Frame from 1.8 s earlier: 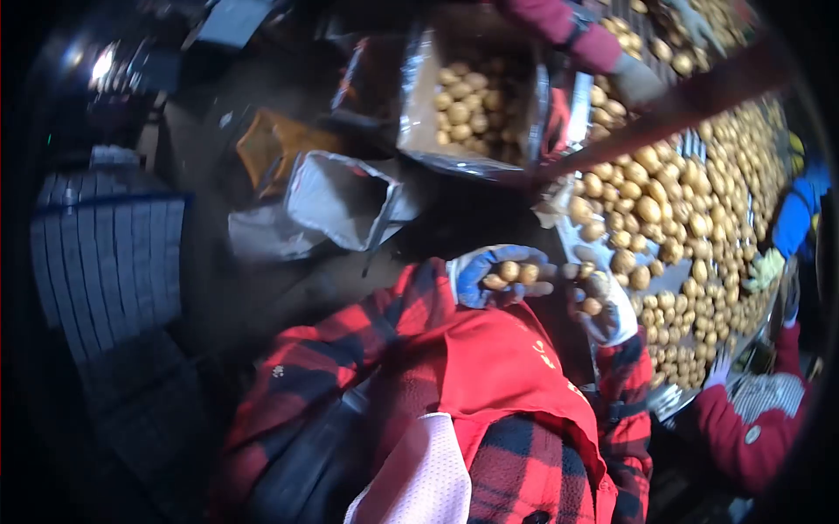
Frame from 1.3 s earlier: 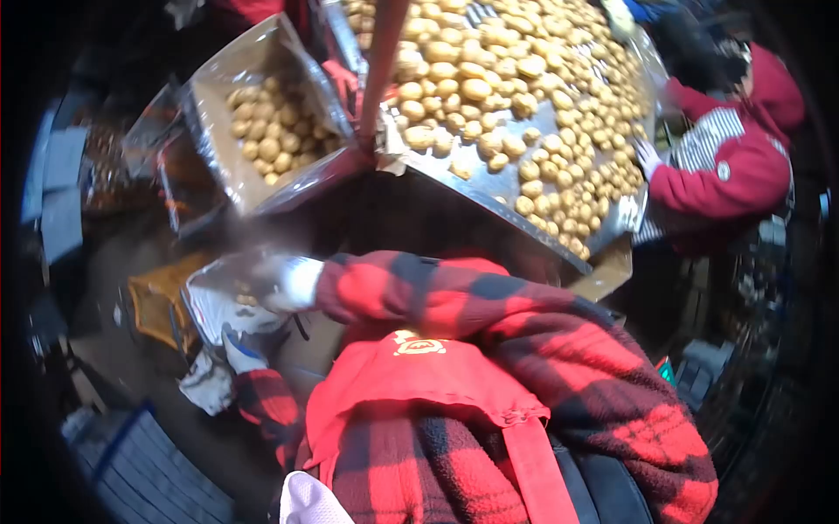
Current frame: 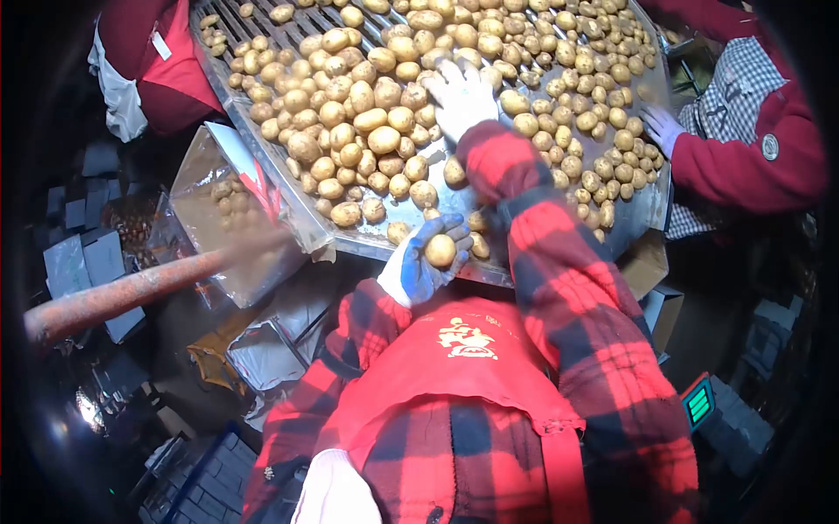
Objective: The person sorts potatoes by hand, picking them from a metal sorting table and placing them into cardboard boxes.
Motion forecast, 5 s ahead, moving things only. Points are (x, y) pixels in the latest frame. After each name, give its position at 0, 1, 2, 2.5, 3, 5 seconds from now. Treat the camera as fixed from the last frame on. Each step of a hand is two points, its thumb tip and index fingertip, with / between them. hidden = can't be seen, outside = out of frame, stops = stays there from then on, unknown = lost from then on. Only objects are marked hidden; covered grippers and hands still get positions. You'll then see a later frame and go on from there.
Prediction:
handful of round potatoes: (440, 250) (421, 232) (400, 298) (241, 286) hidden hidden
left hand: (432, 221)/(450, 217) (402, 198)/(444, 190) (374, 258)/(422, 262) (225, 294)/(234, 273) (278, 294)/(294, 273) (275, 264)/(291, 257)
right hand: (440, 102)/(429, 79) (440, 147)/(448, 121) (462, 156)/(463, 128) (250, 283)/(250, 282) (486, 165)/(509, 132) (551, 247)/(569, 224)

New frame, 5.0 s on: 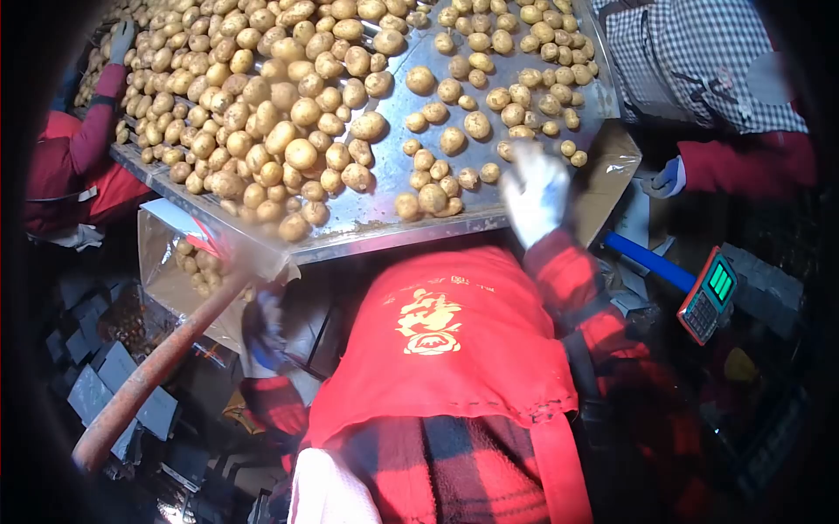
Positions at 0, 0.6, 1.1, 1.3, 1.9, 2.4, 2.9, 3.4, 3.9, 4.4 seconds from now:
small yellow potato: hidden (414, 247) (401, 251) (376, 256) (275, 415) hidden hidden hidden hidden hidden
oblong potato: hidden (531, 138) (488, 115) (363, 246) hidden hidden hidden hidden hidden hidden
small yellow potato: hidden hidden hidden hidden hidden hidden hidden hidden (383, 169) (356, 209)
left hand: (248, 306)/(261, 292) (421, 209)/(443, 210) (407, 221)/(416, 193) (354, 215)/(384, 212) (263, 418)/(256, 414) (260, 348)/(256, 328) (331, 213)/(313, 191) (363, 207)/(357, 187) (372, 149)/(387, 133) (352, 190)/(361, 172)
right hand: (502, 177)/(512, 147) (478, 219)/(470, 193) (491, 132)/(491, 98) (402, 235)/(370, 217) (395, 245)/(374, 236) (363, 263)/(349, 239) (338, 143)/(334, 110) (459, 43)/(458, 32) (393, 72)/(373, 50) (361, 20)/(367, 2)

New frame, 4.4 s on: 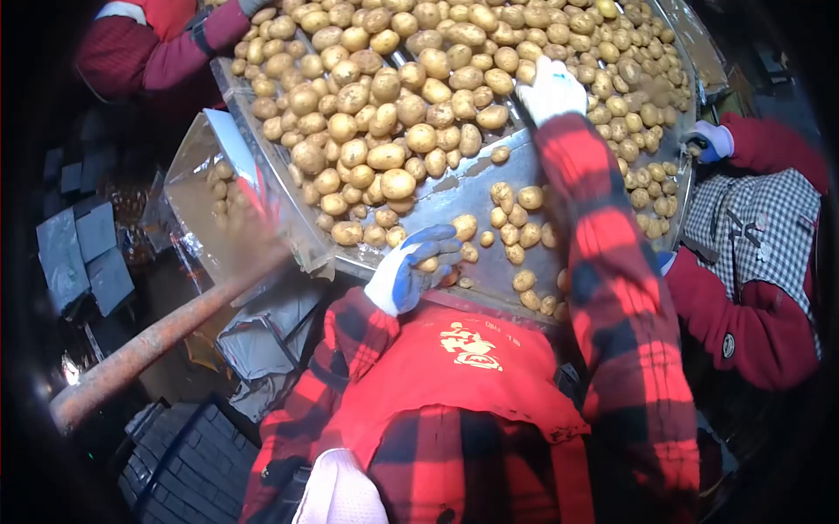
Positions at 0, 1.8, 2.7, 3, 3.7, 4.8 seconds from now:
oblong potato: hidden hidden hidden (384, 284) (390, 305) (362, 326)
left hand: (435, 247)/(448, 230) (248, 346)/(244, 338) (403, 274)/(423, 255) (382, 257)/(399, 247) (396, 279)/(413, 269) (359, 319)/(372, 295)
right hand: (524, 80)/(537, 65) (386, 341)/(372, 326) (476, 200)/(473, 177) (528, 211)/(534, 184) (518, 221)/(512, 198) (417, 289)/(411, 263)

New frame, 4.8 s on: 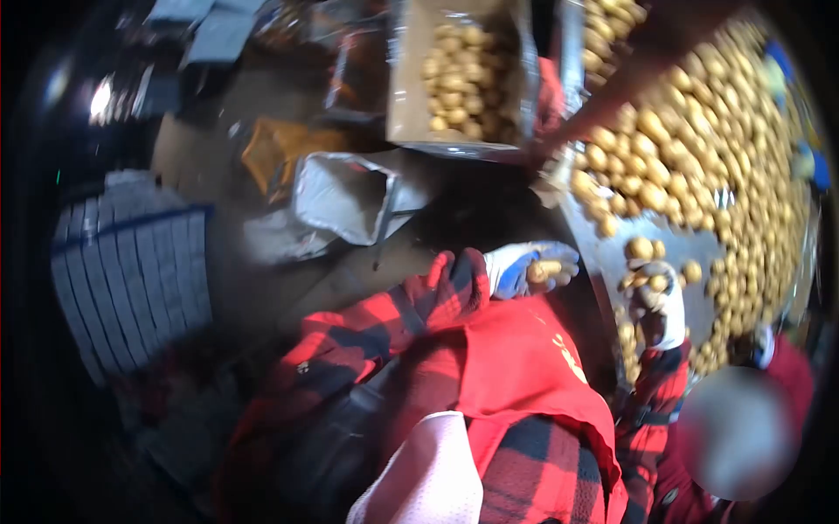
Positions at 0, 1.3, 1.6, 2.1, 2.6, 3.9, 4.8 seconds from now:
blemished yellow potatoes: hidden hidden hidden hidden hidden (632, 241) (575, 271)
left hand: (556, 265)/(572, 254) (436, 114)/(443, 114) (585, 245)/(585, 230) (641, 208)/(657, 165) (645, 268)/(669, 244) (641, 213)/(646, 228) (598, 257)/(605, 263)
right hand: (642, 285)/(645, 263) (633, 307)/(643, 296) (630, 258)/(643, 240) (675, 169)/(689, 161) (679, 268)/(697, 257) (689, 253)/(693, 229) (661, 314)/(676, 301)

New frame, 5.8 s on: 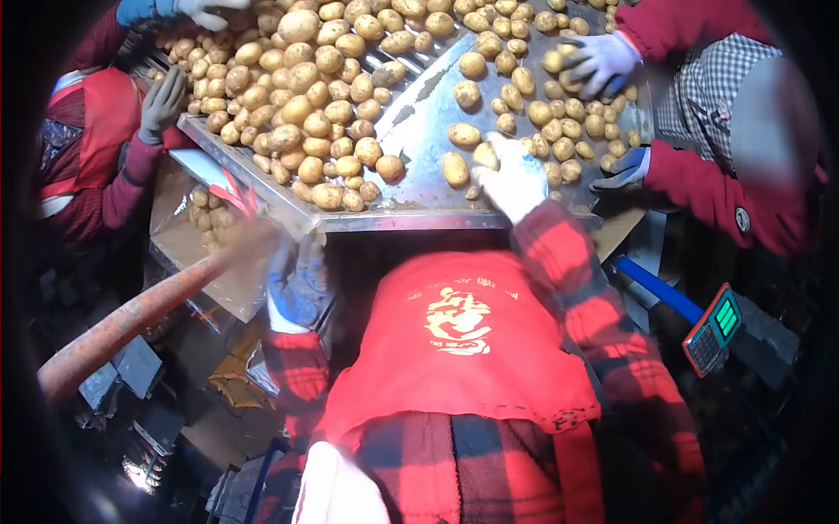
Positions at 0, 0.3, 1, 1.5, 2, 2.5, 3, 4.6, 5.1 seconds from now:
handful of round potatoes: (486, 157) (356, 225) (391, 178) (343, 169) (346, 270) hidden hidden hidden hidden
handful of round potatoes: hidden hidden hidden hidden hidden hidden hidden (324, 194) (322, 278)
left hand: (279, 248)/(296, 228) (324, 200)/(357, 180) (377, 148)/(402, 130) (300, 158)/(339, 127) (307, 251)/(344, 233) (193, 286)/(208, 267) (329, 142)/(371, 116) (294, 180)/(323, 141) (312, 262)/(340, 239)
right hand: (476, 167)/(484, 151) (370, 240)/(356, 201) (394, 20)/outside (367, 123)/(339, 96) (364, 133)/(337, 116) (446, 115)/(437, 79) (380, 59)/(366, 40) (343, 96)/(324, 69) (351, 143)/(333, 140)

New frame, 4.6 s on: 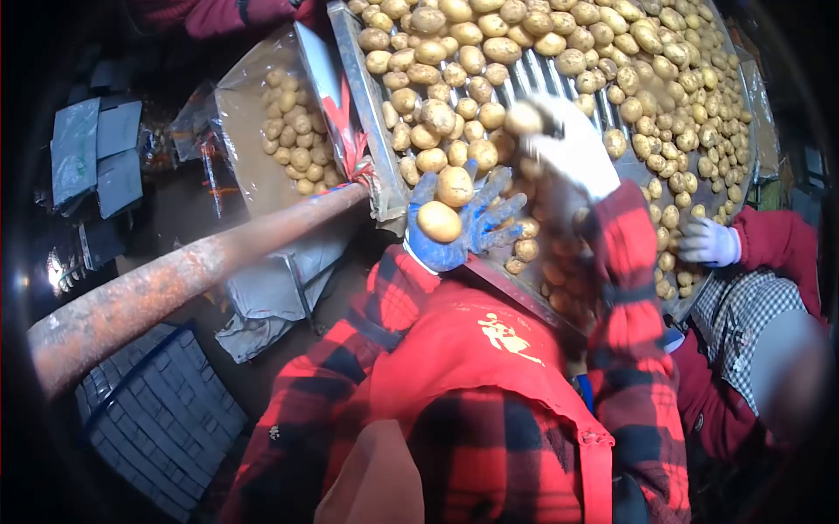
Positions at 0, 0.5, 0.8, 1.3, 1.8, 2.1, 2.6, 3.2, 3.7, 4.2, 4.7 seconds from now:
handful of round potatoes: (446, 206) (390, 275) (273, 229) hidden hidden hidden hidden hidden hidden hidden hidden
round yellow potato: hidden hidden (475, 242) (461, 241) (421, 296) (439, 294) (462, 304) hidden hidden hidden hidden
left hand: (426, 170)/(479, 157) (392, 257)/(428, 252) (276, 226)/(284, 202) (398, 260)/(432, 268) (414, 262)/(433, 261) (432, 257)/(449, 260) (457, 264)/(470, 272) (343, 216)/(335, 189) (341, 240)/(351, 227) (474, 192)/(460, 150) (538, 272)/(553, 253)
right hand: (523, 134)/(523, 94) (517, 196)/(492, 168) (311, 259)/(312, 258) (461, 250)/(456, 231) (519, 192)/(523, 161) (535, 262)/(550, 232) (522, 292)/(538, 266) (514, 341)/(520, 321) (475, 294)/(479, 267) (481, 203)/(479, 177) (612, 236)/(624, 220)

